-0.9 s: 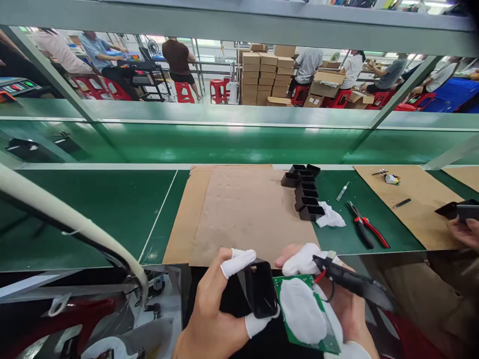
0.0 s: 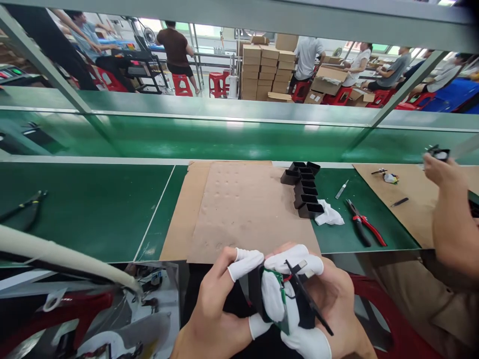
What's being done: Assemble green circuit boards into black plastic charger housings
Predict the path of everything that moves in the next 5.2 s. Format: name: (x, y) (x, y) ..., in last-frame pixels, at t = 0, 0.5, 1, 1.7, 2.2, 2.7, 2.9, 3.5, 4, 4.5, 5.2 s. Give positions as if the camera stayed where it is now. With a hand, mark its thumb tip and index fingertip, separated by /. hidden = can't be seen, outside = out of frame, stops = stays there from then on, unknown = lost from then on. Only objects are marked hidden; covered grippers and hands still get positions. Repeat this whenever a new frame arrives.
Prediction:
black plastic charger housing: (259, 291) (259, 287) (253, 196) (243, 177) (242, 180) (244, 180) (248, 181) (263, 178) (263, 186) (256, 182) (230, 193)
green circuit board with plug cover: (275, 298) (270, 290) (256, 193) hidden hidden (250, 174) (255, 174) hidden hidden hidden hidden
left hand: (266, 296)/(264, 259) (261, 297)/(262, 258) (259, 211)/(256, 188) (241, 173)/(240, 165) (238, 174)/(239, 172) (250, 184)/(245, 173) (254, 186)/(249, 171) (266, 195)/(248, 166) (271, 203)/(248, 166) (249, 194)/(255, 172) (230, 202)/(230, 197)
right hand: (281, 330)/(279, 273) (275, 318)/(276, 273) (255, 205)/(257, 184) (247, 188)/(249, 166) (245, 191)/(248, 172) (249, 179)/(253, 169) (253, 178)/(256, 168) (277, 196)/(265, 169) (265, 201)/(259, 180) (263, 196)/(263, 176) (252, 178)/(249, 181)

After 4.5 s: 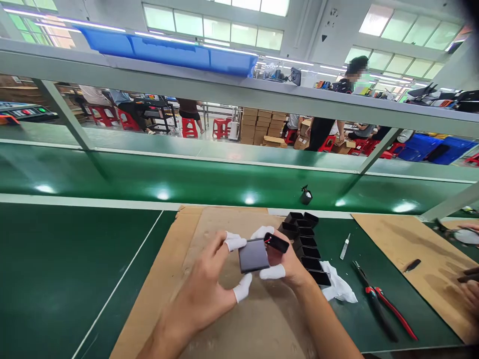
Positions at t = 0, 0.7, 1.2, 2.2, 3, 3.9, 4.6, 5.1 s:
black plastic charger housing: (253, 256) (221, 260) (215, 261) (222, 275) (251, 326) (282, 332) (272, 321) (254, 311)
green circuit board with plug cover: hidden hidden hidden hidden hidden hidden (276, 316) (260, 313)
left hand: (244, 272)/(251, 246) (221, 273)/(222, 266) (211, 275)/(214, 270) (184, 295)/(174, 312) (185, 293)/(179, 308) (192, 295)/(183, 306) stops
right hand: (261, 281)/(261, 244) (249, 245)/(245, 244) (249, 243)/(249, 245) (231, 286)/(222, 281) (262, 347)/(252, 335) (292, 334)/(278, 318) (276, 339)/(274, 324) (265, 331)/(264, 314)

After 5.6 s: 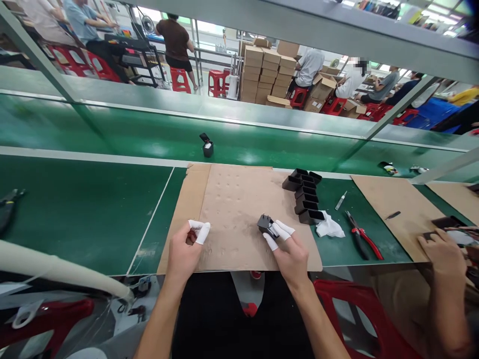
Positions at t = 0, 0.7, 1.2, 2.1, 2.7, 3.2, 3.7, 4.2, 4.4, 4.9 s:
left hand: (210, 226)/(205, 233) (210, 227)/(206, 233) (210, 227)/(206, 232) (211, 226)/(207, 230) (205, 230)/(200, 234) (314, 342)/(320, 353) unknown
right hand: (269, 235)/(274, 223) (270, 237)/(278, 235) (268, 236)/(272, 234) (269, 237)/(270, 226) (270, 236)/(270, 225) (270, 240)/(270, 231) (270, 240)/(269, 230) (273, 238)/(273, 226) (274, 239)/(272, 228) (278, 238)/(275, 226)

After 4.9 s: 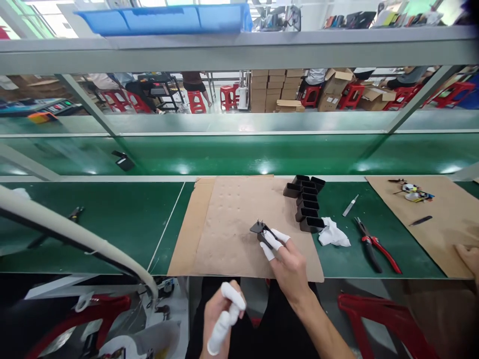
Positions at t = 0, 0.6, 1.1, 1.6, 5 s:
black plastic charger housing: (260, 232) (241, 232) (237, 231) (235, 235) (236, 150)
green circuit board with plug cover: hidden hidden (241, 233) hidden (235, 147)
left hand: (224, 311)/(240, 314) (204, 235)/(211, 237) (208, 238)/(209, 241) (210, 239)/(209, 242) unknown
right hand: (268, 247)/(263, 235) (259, 246)/(255, 234) (256, 245)/(256, 236) (260, 239)/(267, 232) (398, 174)/(403, 173)

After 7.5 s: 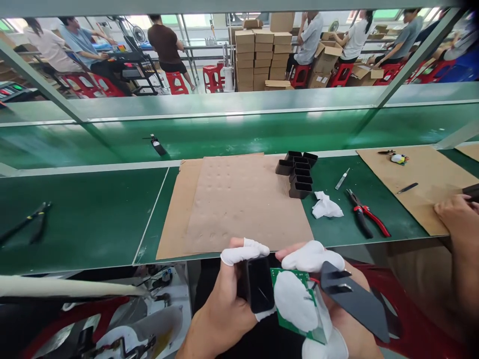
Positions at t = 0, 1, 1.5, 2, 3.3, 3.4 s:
black plastic charger housing: (258, 284) (245, 284) (246, 282) (245, 280) (245, 286) (245, 286)
green circuit board with plug cover: (299, 303) (263, 290) (263, 288) (258, 285) (263, 295) (262, 296)
left hand: (280, 305)/(256, 258) (264, 295)/(257, 256) stops
right hand: outside/(294, 271) (262, 308)/(265, 271) (265, 291)/(262, 273) (262, 288)/(259, 273) (261, 316)/(271, 269) (260, 318)/(269, 272)

